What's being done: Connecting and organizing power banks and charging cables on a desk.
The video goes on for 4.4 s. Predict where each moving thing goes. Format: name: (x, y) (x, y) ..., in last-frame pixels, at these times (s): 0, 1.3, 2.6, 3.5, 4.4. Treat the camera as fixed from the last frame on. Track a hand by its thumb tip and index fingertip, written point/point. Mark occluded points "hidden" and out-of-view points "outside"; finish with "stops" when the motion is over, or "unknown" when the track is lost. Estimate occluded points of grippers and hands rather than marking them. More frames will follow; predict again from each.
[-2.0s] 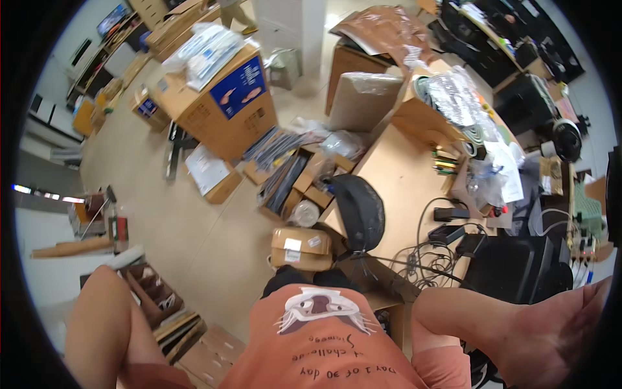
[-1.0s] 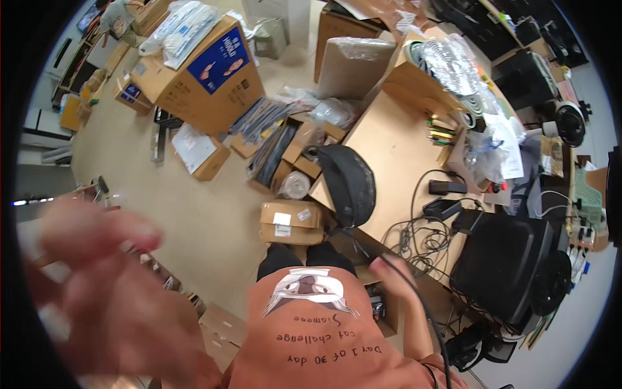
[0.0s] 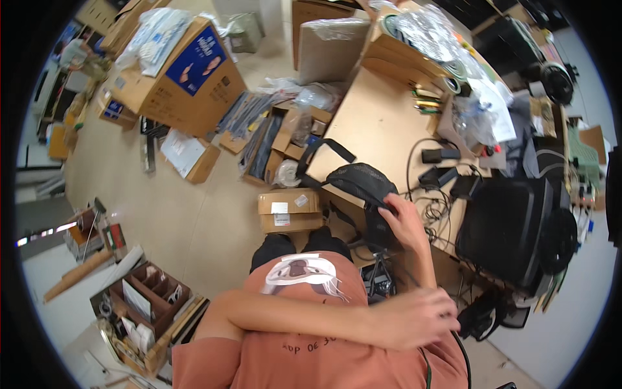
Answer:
black waist bag: (367, 193) (363, 261) (376, 322) hidden hidden
left hand: (437, 339)/(455, 326) (352, 277)/(365, 249) (346, 333)/(362, 307) (241, 263)/(243, 262) (198, 319)/(208, 328)
right hand: (382, 211)/(389, 207) (324, 371)/(321, 362) (382, 299)/(384, 308) (382, 330)/(360, 341) (391, 325)/(389, 328)

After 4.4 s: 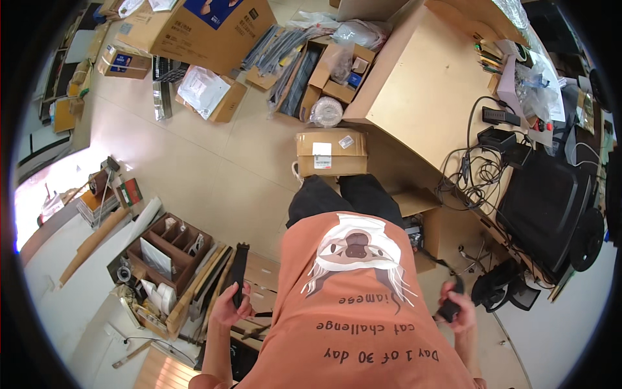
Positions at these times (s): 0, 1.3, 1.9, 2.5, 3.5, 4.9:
left hand: (232, 281)/(244, 291) (327, 248)/(327, 265) (346, 233)/(344, 233) (293, 268)/(287, 261) (358, 253)/(357, 248) (418, 258)/(429, 227)
right hand: (452, 292)/(447, 295) (357, 240)/(349, 239) (361, 239)/(358, 239) (342, 298)/(341, 290) (387, 223)/(394, 223) (435, 253)/(441, 251)

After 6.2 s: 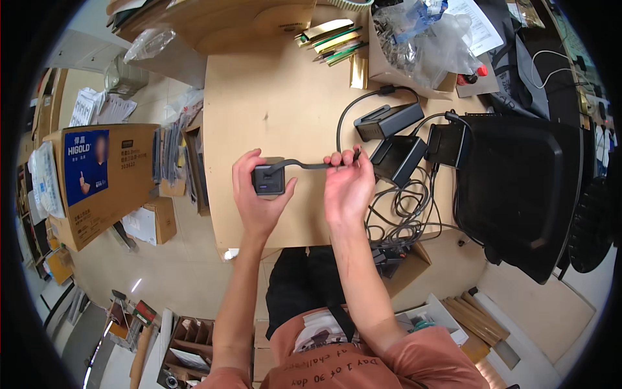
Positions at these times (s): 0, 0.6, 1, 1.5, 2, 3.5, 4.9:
gray power bank with built-in cable: (268, 178) (283, 172) (281, 171) (280, 174) (281, 174) (269, 180) (269, 180)
left hand: (289, 181)/(262, 159) (363, 157)/(369, 130) (365, 152)/(368, 140) (371, 144)/(369, 133) (377, 144)/(375, 130) (284, 271)/(279, 260) (355, 296)/(349, 284)
right hand: (364, 151)/(355, 147) (381, 142)/(373, 134) (396, 146)/(401, 133) (402, 140)/(393, 113) (403, 141)/(394, 116) (369, 292)/(366, 288) (378, 304)/(390, 292)

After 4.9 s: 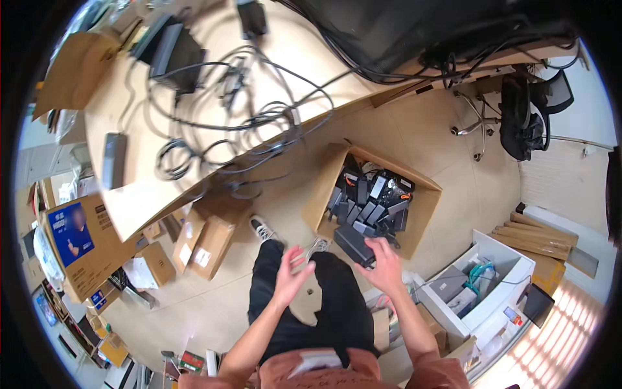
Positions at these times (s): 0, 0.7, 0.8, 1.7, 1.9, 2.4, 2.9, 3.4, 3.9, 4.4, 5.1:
gray power bank with built-in cable: (355, 245) (158, 234) (140, 219) (157, 197) (158, 193) (142, 193) (128, 189) (159, 199) (158, 201) (149, 211) (156, 202)
gray and black desktop charger: (154, 39) (154, 39) (154, 39) (154, 39) (154, 39) (154, 39) (154, 39) (154, 39) (169, 48) stops
left hand: (310, 264)/(302, 250) (122, 232)/(133, 202) (109, 219)/(122, 197) (139, 218)/(148, 212) (151, 225)/(140, 217) (150, 82)/(161, 75) (128, 97)/(139, 85) (171, 78)/(182, 71) (166, 67)/(183, 68) (168, 70)/(177, 75) (166, 71)/(173, 76)
right hand: (356, 265)/(367, 241) (163, 266)/(167, 283) (151, 269)/(158, 286) (158, 77)/(159, 81) (166, 70)/(165, 74) (149, 93)/(160, 79) (147, 100)/(159, 59) (157, 40)/(132, 29) (174, 47)/(158, 43) stops

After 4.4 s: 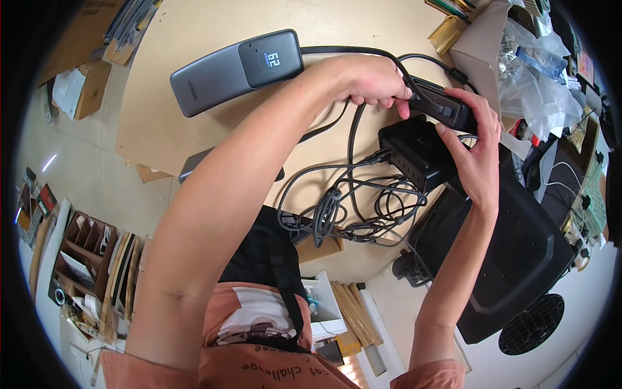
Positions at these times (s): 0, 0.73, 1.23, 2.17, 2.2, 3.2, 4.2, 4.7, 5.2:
gray power bank with built-in cable: (199, 165) (219, 164) (221, 163) (225, 157) (223, 156) (244, 164) stops
gray power bank with built-in cable: hidden hidden hidden hidden hidden hidden (277, 249) (223, 252) (217, 232)
gray and black desktop charger: (440, 105) (440, 106) (442, 107) (442, 109) (443, 108) hidden hidden (449, 116) (449, 116)
left hand: (407, 100)/(400, 119) (406, 97)/(394, 96) (405, 94)/(399, 93) (399, 101)/(391, 103) (398, 104)/(390, 106) (206, 219)/(208, 213) (276, 244)/(278, 232) (218, 252)/(212, 221) (189, 256)/(174, 158)
right hand: (441, 131)/(452, 96) (441, 131)/(450, 97) (441, 133)/(449, 98) (440, 134)/(452, 86) (439, 134)/(451, 85) (267, 240)/(268, 238) (296, 270)/(310, 262) (250, 281)/(251, 276) (368, 262)/(355, 257)

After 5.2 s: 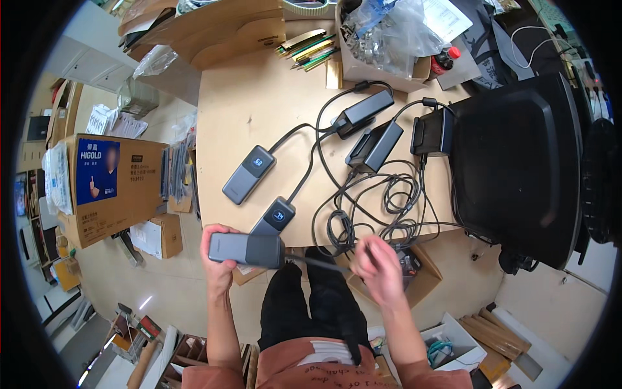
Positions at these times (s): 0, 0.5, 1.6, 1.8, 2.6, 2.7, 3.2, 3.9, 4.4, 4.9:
gray power bank with built-in cable: (247, 250) (232, 179) (234, 179) (236, 179) (236, 180) (235, 180) (234, 181) (234, 182) (241, 180) (241, 181)
left hand: (235, 265)/(225, 230) (234, 190)/(208, 173) (324, 166)/(325, 146) (330, 158)/(329, 148) (339, 153)/(338, 140) (339, 152)/(338, 138) (337, 139)/(333, 127) (341, 137)/(336, 122) (343, 138)/(339, 128) (326, 208)/(324, 183)
right hand: (372, 247)/(358, 248) (341, 144)/(332, 143) (341, 147)/(332, 149) (351, 147)/(348, 142) (367, 112)/(368, 97) (366, 111)/(367, 96) (365, 112)/(366, 96) (368, 128)/(358, 100) (368, 126)/(356, 100) (368, 129)/(360, 105)

